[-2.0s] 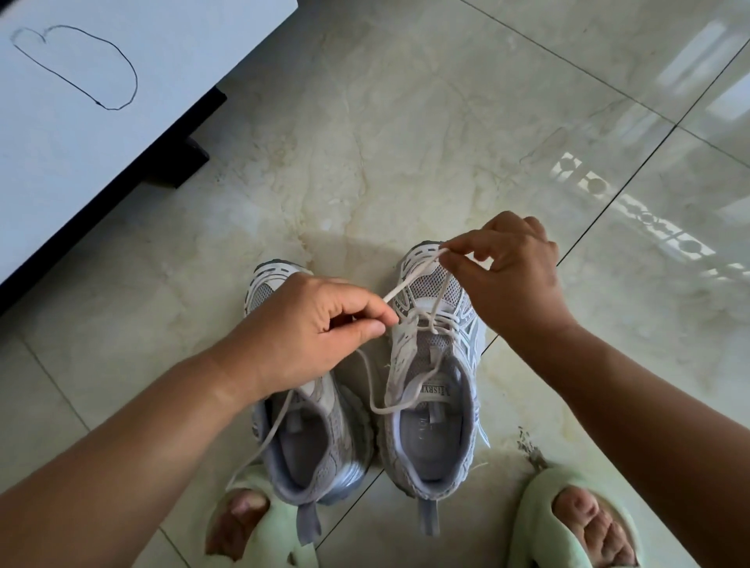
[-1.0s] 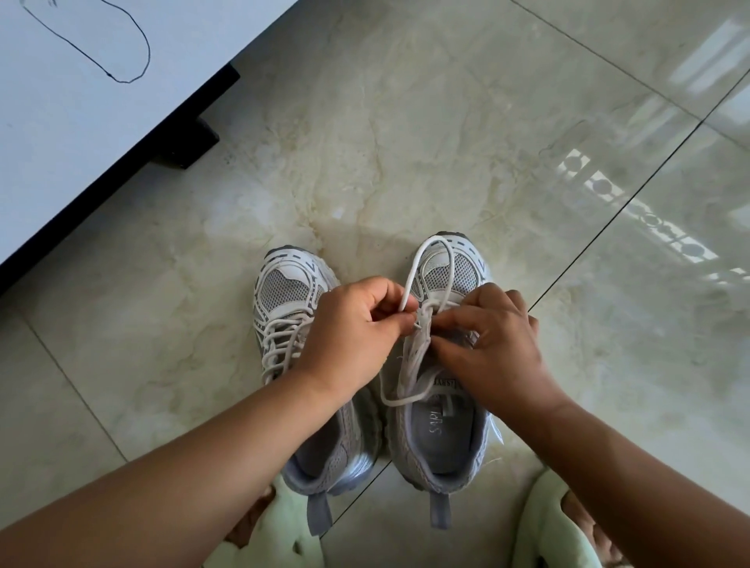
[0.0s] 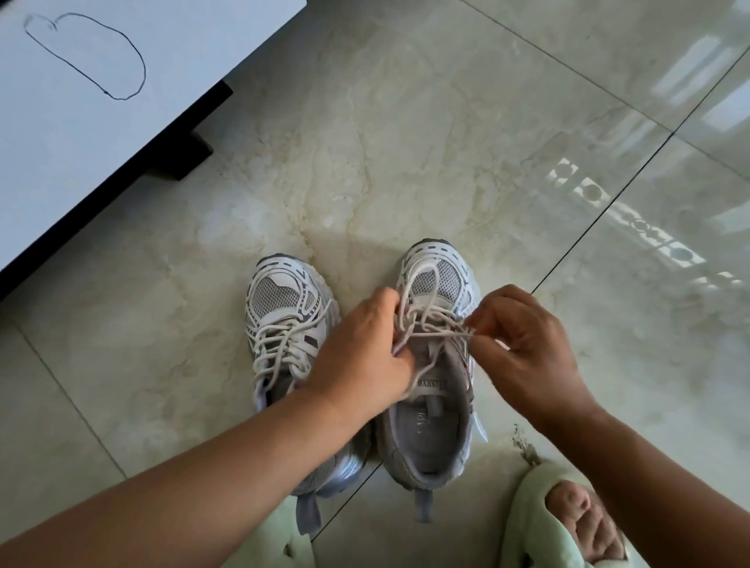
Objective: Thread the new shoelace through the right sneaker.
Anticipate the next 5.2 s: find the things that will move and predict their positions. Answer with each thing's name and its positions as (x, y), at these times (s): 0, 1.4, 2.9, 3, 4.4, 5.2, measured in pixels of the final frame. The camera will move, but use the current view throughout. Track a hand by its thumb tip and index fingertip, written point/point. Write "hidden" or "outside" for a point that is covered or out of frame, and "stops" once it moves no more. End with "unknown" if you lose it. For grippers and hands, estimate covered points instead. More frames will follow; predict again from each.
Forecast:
white shoelace: (429, 326) (432, 309) (430, 318) (430, 317) (417, 335) (435, 329)
left hand: (411, 344)/(409, 311) (388, 335)/(404, 306) (439, 343)/(433, 337) (444, 346)/(436, 340) (364, 366)/(355, 376) (418, 329)/(416, 328)
right hand: (475, 339)/(481, 347) (513, 285)/(521, 274) (460, 328)/(457, 341) (457, 337)/(454, 345) (454, 360)/(431, 325) (450, 355)/(448, 327)

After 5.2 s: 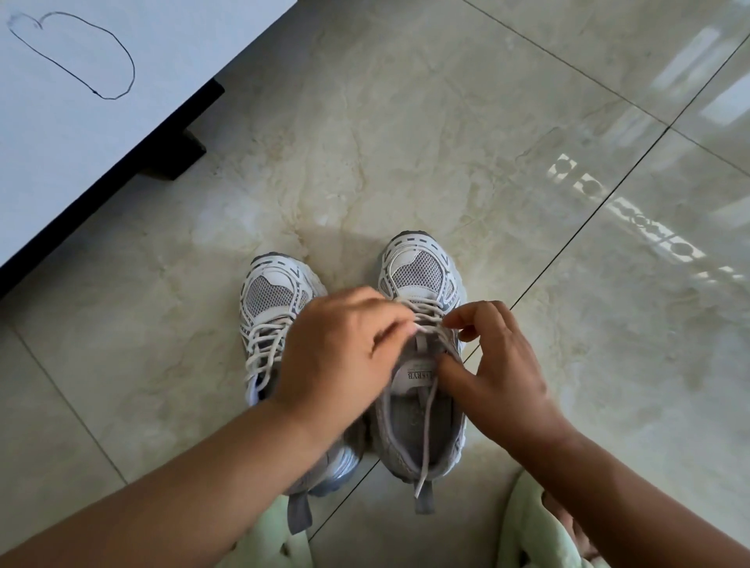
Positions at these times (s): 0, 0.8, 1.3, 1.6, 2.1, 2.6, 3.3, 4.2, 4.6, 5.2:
white and grey sneaker: (421, 357) (397, 367) (397, 367) (385, 370) (401, 367) (407, 366) (412, 360) (420, 366) stops
white shoelace: (428, 327) (386, 313) (350, 294) (357, 302) (395, 314) (398, 317) (412, 327) (418, 336) (422, 332) (417, 328)
left hand: (410, 327)/(408, 326) (346, 319)/(355, 308) (308, 359)/(325, 345) (332, 346)/(349, 325) (378, 336)/(383, 325) (393, 343)/(385, 347) (392, 358)/(388, 330) (403, 353)/(384, 341) (397, 351)/(382, 343) (395, 350)/(384, 344)
right hand: (443, 353)/(441, 324) (339, 321)/(352, 318) (413, 274)/(417, 240) (378, 327)/(375, 312) (397, 342)/(401, 340) (401, 345)/(394, 340) (471, 320)/(476, 326) (465, 341)/(452, 338) (510, 340)/(507, 332) (456, 328)/(458, 334)

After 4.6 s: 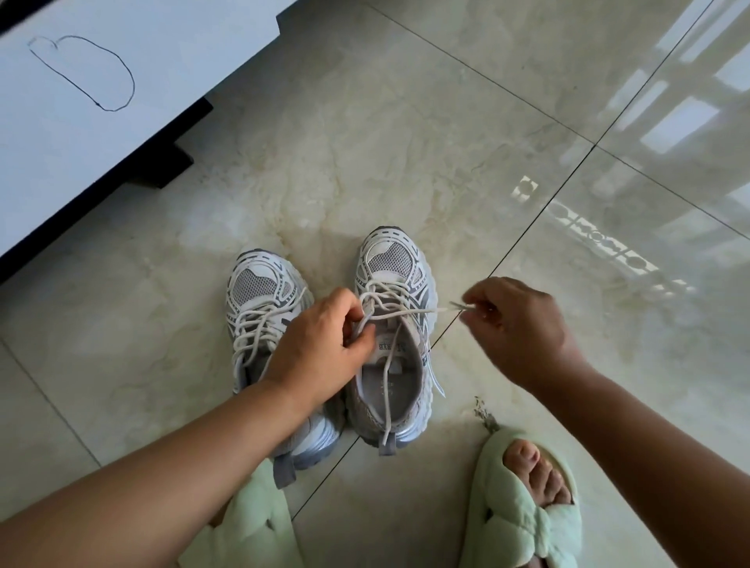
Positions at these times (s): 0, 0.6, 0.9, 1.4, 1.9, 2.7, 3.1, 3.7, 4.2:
white shoelace: (393, 312) (389, 308) (391, 308) (394, 299) (395, 297) (399, 301) (405, 300) (401, 298) (390, 315)
left hand: (372, 328)/(358, 320) (369, 326)/(359, 319) (383, 328)/(381, 315) (400, 323)/(393, 324) (401, 325)/(393, 323) (408, 342)/(397, 329) (409, 332)/(411, 330) (408, 337)/(404, 338) (322, 317)/(321, 325)
right hand: (467, 314)/(464, 307) (422, 306)/(424, 311) (428, 305)/(419, 304) (418, 303)/(418, 314) (424, 310)/(420, 321) (430, 323)/(433, 337) (419, 322)/(425, 339) (414, 335)/(419, 335) (420, 347)/(442, 355)

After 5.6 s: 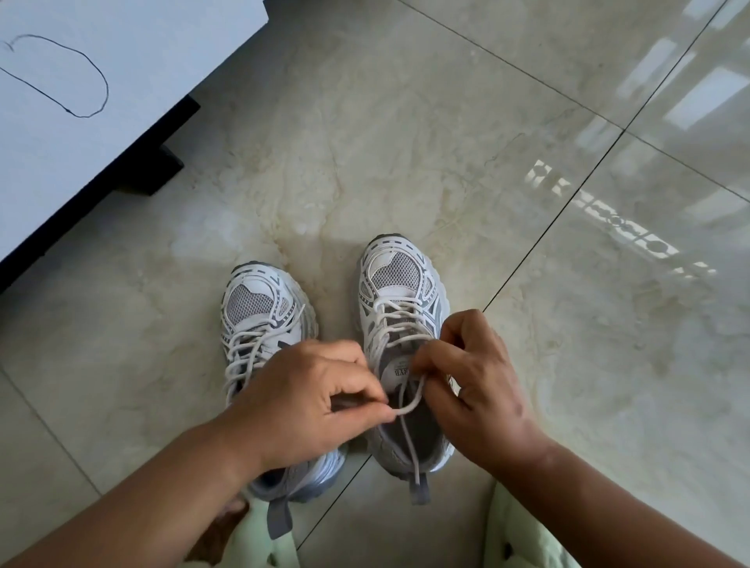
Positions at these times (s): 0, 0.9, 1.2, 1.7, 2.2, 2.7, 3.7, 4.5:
white and grey sneaker: (402, 355) (400, 354) (400, 354) (392, 353) (396, 353) (396, 354) (398, 355) (403, 370)
white shoelace: (401, 338) (398, 331) (390, 332) (384, 322) (388, 325) (385, 331) (395, 341) (402, 357)
left hand: (399, 401)/(385, 404) (367, 331)/(330, 354) (370, 358)/(372, 338) (334, 349)/(371, 297) (377, 352)/(390, 319) (369, 355)/(375, 342) (396, 375)/(385, 334) (384, 379)/(386, 354)
right hand: (428, 367)/(415, 369) (431, 384)/(421, 385) (423, 377)/(420, 378) (364, 352)/(388, 364) (390, 352)/(387, 361) (388, 353)/(389, 360) (422, 368)/(431, 373) (452, 318)/(448, 323)

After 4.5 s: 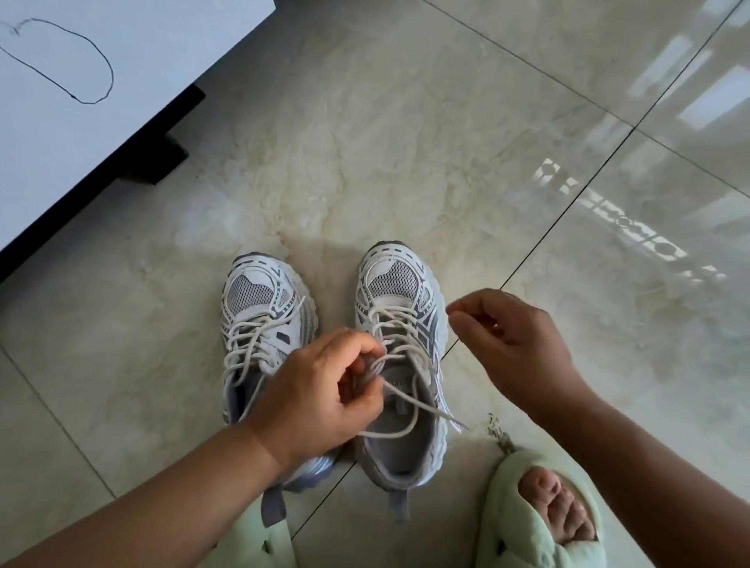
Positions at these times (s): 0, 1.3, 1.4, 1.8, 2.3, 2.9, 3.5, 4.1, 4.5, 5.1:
white and grey sneaker: (401, 364) (394, 373) (394, 373) (394, 373) (394, 386) (398, 383) (399, 381) (393, 378) stops
left hand: (382, 372)/(384, 347) (356, 324)/(353, 334) (364, 331)/(361, 334) (403, 353)/(388, 335) (391, 359)/(378, 372) (358, 362)/(348, 366) (365, 356)/(354, 363) (398, 379)/(382, 377) (362, 364)/(351, 372) (377, 361)/(372, 358)
right hand: (452, 314)/(447, 318) (431, 336)/(435, 346) (428, 339)/(431, 342) (401, 351)/(411, 354) (392, 362)/(406, 366) (435, 368)/(444, 377) (437, 361)/(448, 365) (392, 381)/(409, 378) (433, 367)/(445, 390) (405, 349)/(407, 353)

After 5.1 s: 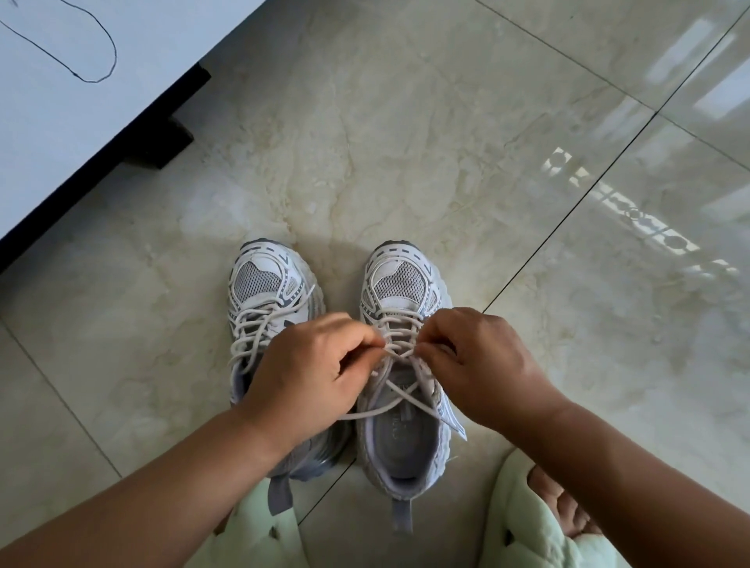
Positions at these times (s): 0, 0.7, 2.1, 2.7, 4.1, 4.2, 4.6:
white shoelace: (400, 349) (392, 358) (407, 359) (414, 343) (417, 351) (419, 350) (411, 356)
left hand: (387, 350)/(382, 347) (385, 398)/(344, 405) (304, 356)/(266, 388) (415, 380)/(419, 366) (415, 361)/(403, 357) (417, 360)/(407, 353) (418, 369)/(386, 364)
right hand: (415, 339)/(417, 343) (414, 412)/(437, 399) (467, 362)/(479, 371) (412, 391)/(420, 402) (427, 360)/(424, 360) (420, 363)/(403, 354) (423, 364)/(429, 368)

